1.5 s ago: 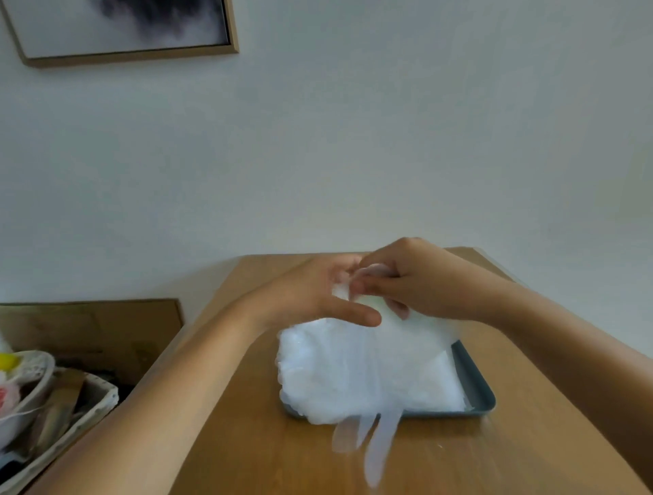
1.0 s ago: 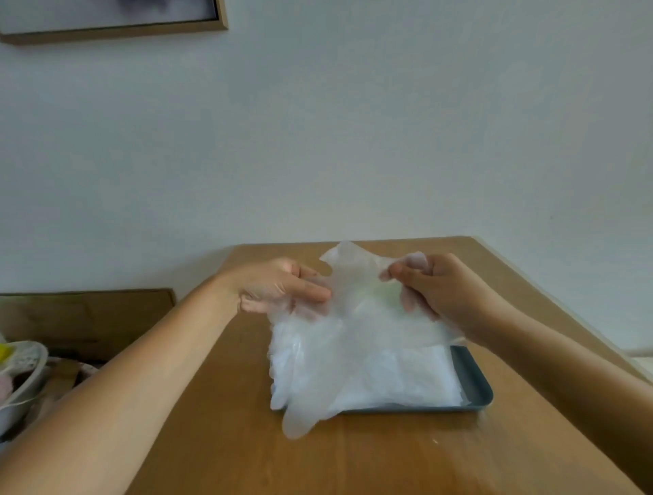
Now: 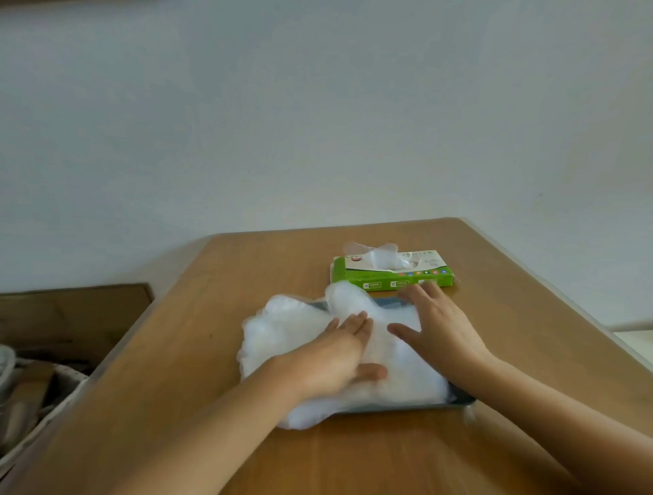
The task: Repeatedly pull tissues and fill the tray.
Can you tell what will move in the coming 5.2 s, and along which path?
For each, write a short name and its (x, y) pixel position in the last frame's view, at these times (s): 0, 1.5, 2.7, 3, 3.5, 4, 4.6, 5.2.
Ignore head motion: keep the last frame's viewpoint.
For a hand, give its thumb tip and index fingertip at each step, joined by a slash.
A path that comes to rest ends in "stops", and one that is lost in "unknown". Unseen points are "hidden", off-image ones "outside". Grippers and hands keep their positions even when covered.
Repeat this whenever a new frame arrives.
clear plastic glove: (377, 255) (387, 249) (425, 237) (412, 298) (348, 327) (328, 324) (354, 346) (362, 339)
left hand: (386, 368)/(373, 311) (369, 279)/(366, 268) (371, 218)/(371, 203) (450, 257)/(443, 235) (370, 258)/(363, 269) (340, 247)/(343, 295) (314, 344)/(292, 344) (332, 356)/(330, 316)
right hand: (388, 321)/(394, 298) (392, 217)/(390, 221) (426, 176)/(403, 165) (401, 227)/(377, 217) (389, 319)/(362, 291) (356, 304)/(334, 321) (358, 296)/(359, 312) (317, 268)/(306, 291)

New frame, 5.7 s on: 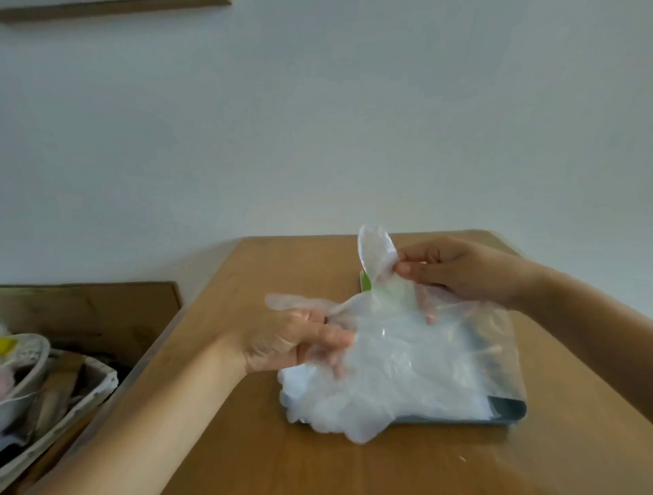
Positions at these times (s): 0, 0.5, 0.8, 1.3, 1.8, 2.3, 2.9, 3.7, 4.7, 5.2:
clear plastic glove: (398, 352) (379, 371) (375, 372) (374, 355) (373, 356) (376, 363) (378, 372) (378, 372) (378, 372) hidden
clear plastic glove: (435, 265) (435, 265) (435, 265) (435, 265) (435, 265) (435, 265) (435, 265) (472, 299) (418, 314) (417, 329)
left hand: (366, 344)/(353, 350) (336, 350)/(318, 352) (302, 289)/(286, 293) (416, 371)/(427, 373) (415, 381)/(408, 336) (357, 384)/(337, 315) (384, 280)/(388, 278) (462, 269)/(451, 275) (341, 260)/(333, 231) (376, 271)/(383, 296)
right hand: (387, 266)/(374, 281) (401, 320)/(401, 334) (396, 318)/(398, 330) (395, 316)/(388, 308) (424, 390)/(407, 335) (443, 413)/(418, 337) (426, 258)/(420, 254) (428, 238)/(435, 273) (356, 226)/(383, 273) (345, 270)/(369, 269)

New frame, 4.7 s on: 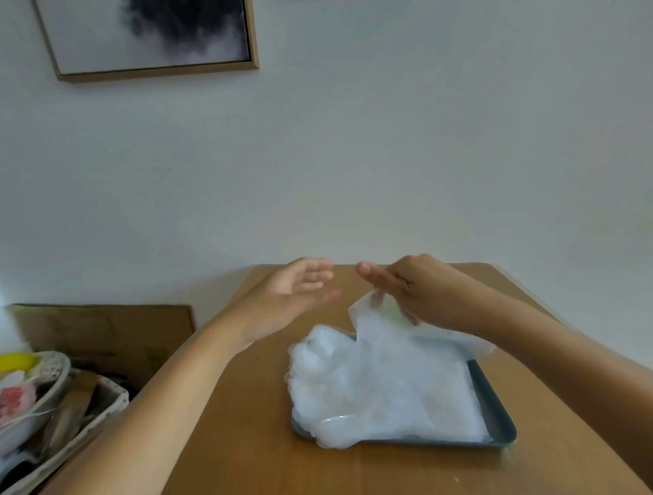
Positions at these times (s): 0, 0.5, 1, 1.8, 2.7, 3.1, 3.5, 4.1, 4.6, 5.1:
clear plastic glove: (408, 337) (407, 348) (364, 342) (383, 390) (388, 389) (401, 380) stops
clear plastic glove: hidden hidden hidden (444, 299) (444, 299) (437, 303) (431, 307) (419, 308) (433, 300) (427, 301)
left hand: (345, 289)/(339, 264) (375, 299)/(380, 321) (319, 278)/(320, 294) (334, 305)/(318, 314) (392, 400)/(362, 337) (390, 319)/(386, 298) (413, 310)/(410, 297) (406, 313)/(396, 299) (406, 313)/(407, 301) (406, 312)/(407, 300)
right hand: (357, 261)/(382, 301) (348, 297)/(368, 297) (380, 285)/(394, 312) (432, 363)/(436, 356) (448, 417)/(420, 353) (437, 299)/(430, 290) (445, 297)/(440, 300) (418, 304)/(427, 313) (450, 281)/(450, 298) (425, 293)/(430, 294)

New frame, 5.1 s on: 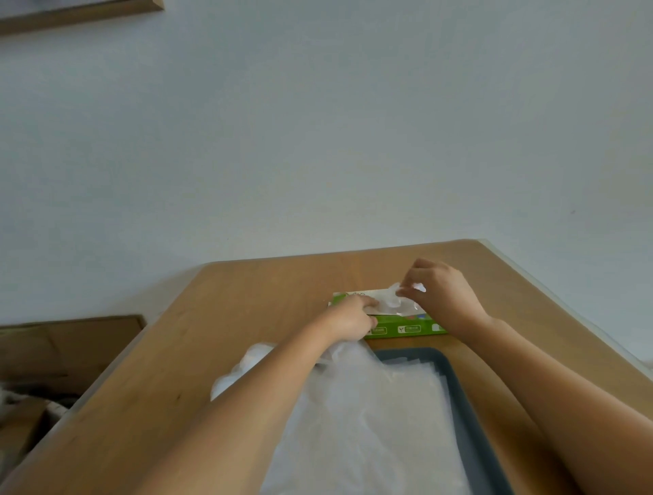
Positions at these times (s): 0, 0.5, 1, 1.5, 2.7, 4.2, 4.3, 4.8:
clear plastic glove: (398, 300) (405, 291) (401, 295) (418, 283) (390, 341) (318, 410) (328, 420) (345, 429)
left hand: (373, 316)/(376, 298) (382, 317)/(407, 275) (399, 279)/(393, 283) (402, 312)/(387, 332) (392, 310)/(393, 319) (273, 352)/(273, 365) (288, 371)/(280, 376) (365, 381)/(368, 372)
right hand: (396, 289)/(402, 290) (405, 277)/(408, 282) (404, 278)/(403, 286) (442, 242)/(429, 254) (408, 230)/(380, 258) (371, 357)/(387, 381) (385, 372)/(402, 396) (390, 386)/(425, 403)

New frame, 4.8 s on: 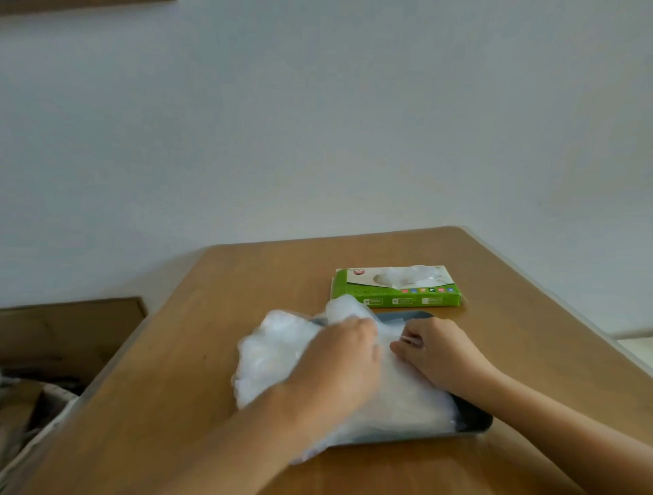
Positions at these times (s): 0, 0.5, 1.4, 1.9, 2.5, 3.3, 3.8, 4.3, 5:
clear plastic glove: (410, 276) (410, 276) (410, 276) (414, 254) (438, 280) (352, 315) (345, 352) (337, 330) (341, 372)
left hand: (375, 329)/(375, 324) (383, 376)/(376, 334) (367, 287)/(366, 268) (375, 295)/(369, 288) (425, 215)/(432, 242) (326, 263)/(343, 273) (277, 272)/(299, 246) (337, 321)/(332, 315) (250, 335)/(248, 310)
right hand: (391, 339)/(420, 349) (375, 347)/(371, 311) (375, 280)/(383, 260) (409, 223)/(403, 232) (401, 196)/(409, 227) (396, 272)/(373, 263) (373, 279)/(347, 309) (356, 225)/(357, 245) (394, 348)/(401, 358)

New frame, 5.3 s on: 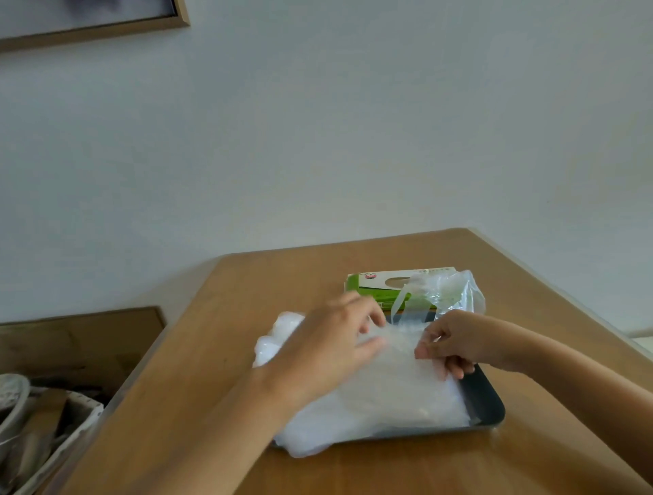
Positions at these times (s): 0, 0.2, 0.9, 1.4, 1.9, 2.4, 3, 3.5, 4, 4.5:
clear plastic glove: (444, 293) (444, 293) (444, 293) (444, 293) (444, 293) (444, 293) (467, 284) (398, 289) (411, 368) (376, 347)
left hand: (386, 330)/(385, 319) (411, 399)/(401, 350) (331, 402)/(348, 389) (406, 349)/(405, 318) (401, 387)/(370, 330) (390, 339)/(363, 288) (453, 269)/(449, 243) (364, 287)/(377, 283) (348, 293)/(351, 243) (319, 347)/(316, 351)
right hand: (412, 352)/(420, 364) (405, 344)/(417, 357) (414, 341)/(427, 347) (420, 346)/(433, 354) (401, 400)/(375, 350) (485, 307)/(461, 261) (465, 252)/(463, 263) (431, 277)/(407, 282) (371, 314)/(329, 321) (400, 303)/(382, 296)

